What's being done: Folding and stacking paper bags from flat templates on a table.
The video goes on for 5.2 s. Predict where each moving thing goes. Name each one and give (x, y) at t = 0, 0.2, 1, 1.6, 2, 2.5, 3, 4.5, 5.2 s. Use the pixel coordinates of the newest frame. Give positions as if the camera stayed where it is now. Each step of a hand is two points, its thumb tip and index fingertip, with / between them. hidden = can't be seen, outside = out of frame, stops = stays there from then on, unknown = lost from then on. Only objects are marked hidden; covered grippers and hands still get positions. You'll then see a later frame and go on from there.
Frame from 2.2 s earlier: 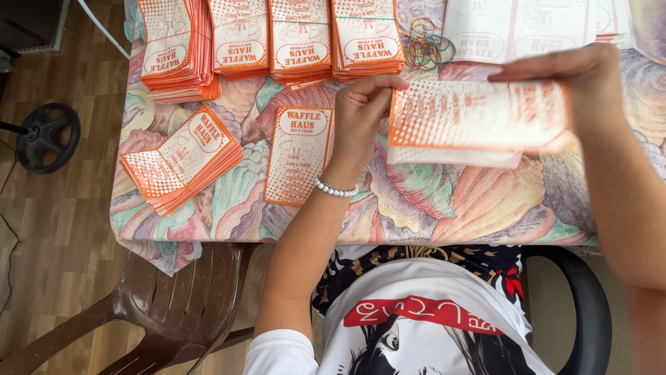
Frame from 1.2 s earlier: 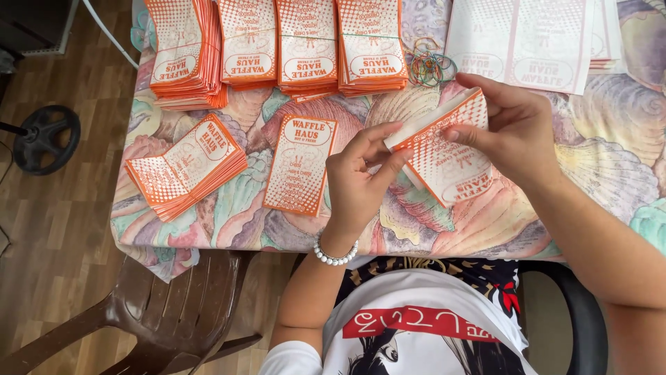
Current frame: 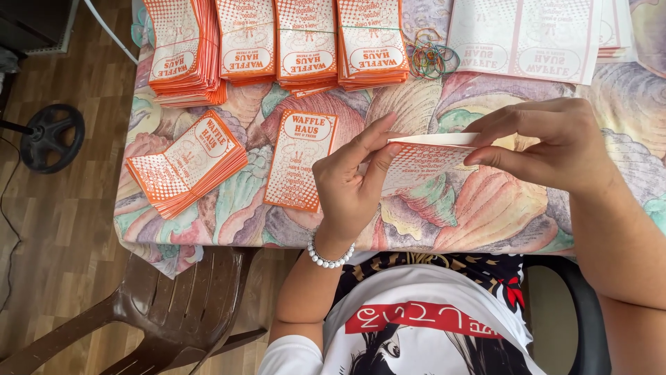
orange and white folded paper bag: (429, 158) (426, 159) (427, 170) (440, 187) (435, 151) (440, 144) (449, 139) stops
left hand: (392, 146)/(386, 118) (388, 147)/(384, 117) (386, 150)/(391, 141) (398, 149)/(400, 147) (385, 139)/(384, 136) (384, 162)/(378, 162) (398, 169)/(397, 144) (394, 179)/(402, 142) (400, 179)/(399, 141)
right hand: (472, 163)/(476, 153) (473, 172)/(466, 151) (464, 154)/(468, 128) (480, 141)/(487, 124) (419, 178)/(452, 121) (401, 179)/(407, 170) (423, 175)/(424, 172) (449, 170)/(436, 174) (467, 117)/(473, 102)

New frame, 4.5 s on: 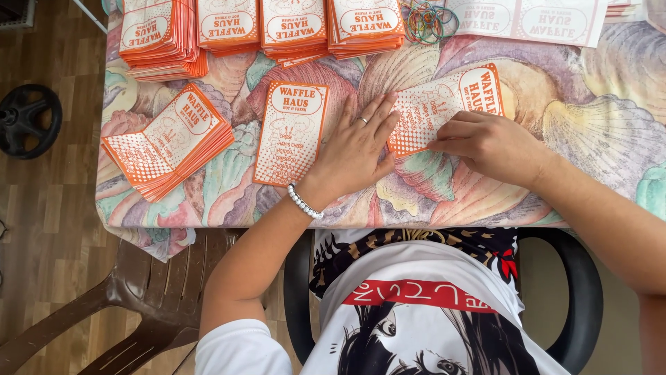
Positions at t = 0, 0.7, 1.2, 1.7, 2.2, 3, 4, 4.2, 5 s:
orange and white folded paper bag: (444, 110) (447, 111) (442, 111) (445, 112) (448, 110) (292, 130) stops
flat white printed bag template: (523, 10) (523, 10) (523, 10) (523, 10) (523, 10) outside outside outside outside
left hand: (391, 156)/(399, 116) (397, 155)/(396, 115) (397, 154)/(401, 114) (399, 156)/(400, 115) (394, 106)/(398, 101) (320, 117)/(310, 102) (510, 11)/outside (501, 18)/outside (500, 12)/(504, 15)
right hand: (448, 145)/(435, 149) (467, 87)/(473, 70) (471, 136)/(447, 146) (430, 98)/(428, 85) (487, 74)/(481, 52) (532, 14)/(526, 30) (537, 11)/(563, 3) outside (540, 2)/(575, 14)

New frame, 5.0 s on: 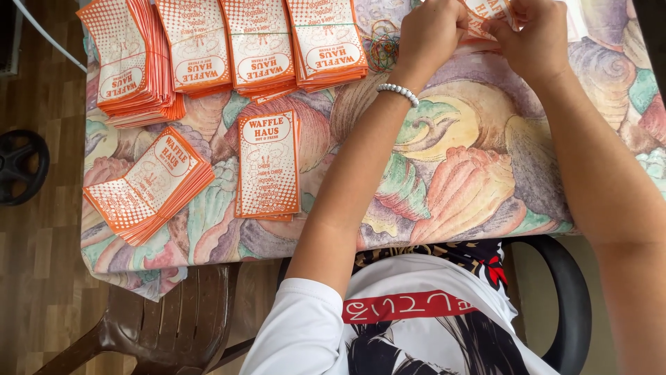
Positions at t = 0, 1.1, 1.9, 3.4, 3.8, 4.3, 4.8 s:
flat white printed bag template: (499, 15) (424, 129) (398, 107) (405, 109) (406, 106) (405, 105) (409, 98)
left hand: (454, 37)/(458, 40) (390, 113)/(390, 98) (326, 103)/(316, 84) (320, 117)/(317, 96) (318, 121)/(325, 116) (320, 120)/(323, 107) (320, 119)/(324, 106)
right hand: (490, 24)/(522, 34) (430, 208)/(414, 179) (448, 99)/(458, 76) (453, 105)/(485, 49) (452, 103)/(482, 49) (450, 104)/(477, 53) (448, 101)/(466, 99)

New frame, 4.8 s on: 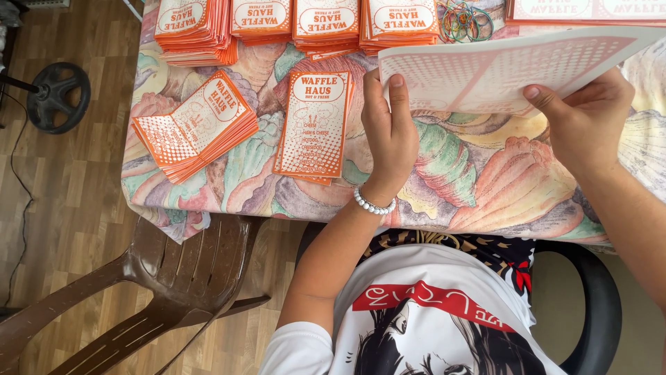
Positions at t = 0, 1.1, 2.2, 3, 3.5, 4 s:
flat white printed bag template: (494, 72) (480, 72) (477, 160) stops
left hand: (395, 80)/(398, 68) (398, 81)/(406, 72) (403, 109)/(412, 111) (399, 104)/(409, 110) (406, 114)/(397, 129) (407, 111)/(400, 125)
right hand: (527, 86)/(549, 85) (534, 49)/(560, 5) (476, 95)/(475, 92) (497, 107)/(452, 95) (485, 110)/(448, 108) (483, 111)/(439, 110)

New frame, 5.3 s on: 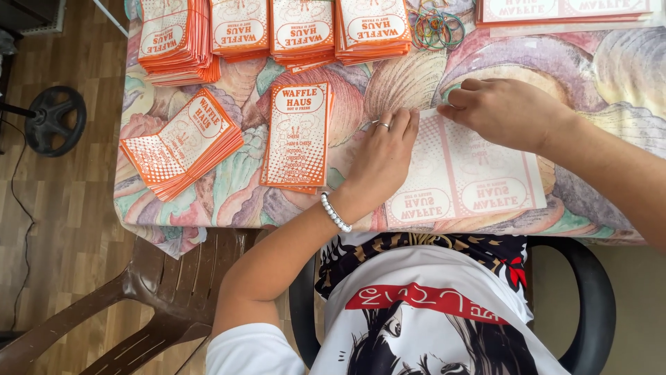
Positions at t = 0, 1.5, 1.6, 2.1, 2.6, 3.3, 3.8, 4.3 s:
left hand: (401, 139)/(415, 111) (408, 141)/(429, 107) (411, 140)/(436, 96) (434, 146)/(445, 105) (441, 131)/(439, 124) (448, 127)/(468, 102) (445, 128)/(467, 102) (464, 89)/(472, 100)
right hand: (470, 114)/(445, 109) (517, 103)/(471, 99) (516, 104)/(471, 101) (523, 107)/(466, 104) (511, 102)/(494, 104) (519, 98)/(522, 107) (517, 106)/(528, 106) (541, 88)/(519, 92)

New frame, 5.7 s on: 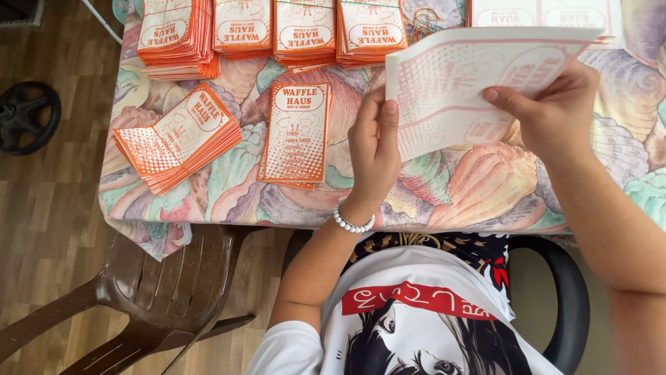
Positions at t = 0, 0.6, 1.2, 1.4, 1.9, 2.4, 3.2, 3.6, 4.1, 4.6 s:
flat white printed bag template: (473, 92) (454, 164) (459, 145) (459, 139) (473, 184) (456, 172) (451, 175) stops
left hand: (390, 105)/(400, 90) (396, 143)/(404, 156) (407, 137)/(409, 155) (408, 138)/(414, 153) (408, 160)/(401, 187) (398, 151)/(385, 159) (400, 159)/(388, 123) stops
right hand: (487, 93)/(505, 74) (431, 102)/(437, 52) (443, 98)/(451, 91) (446, 109)/(449, 94) (405, 115)/(399, 108) (390, 118)/(388, 118) (395, 121)/(394, 120) (392, 124)/(402, 126) (400, 131)/(406, 128) (413, 127)/(414, 129)

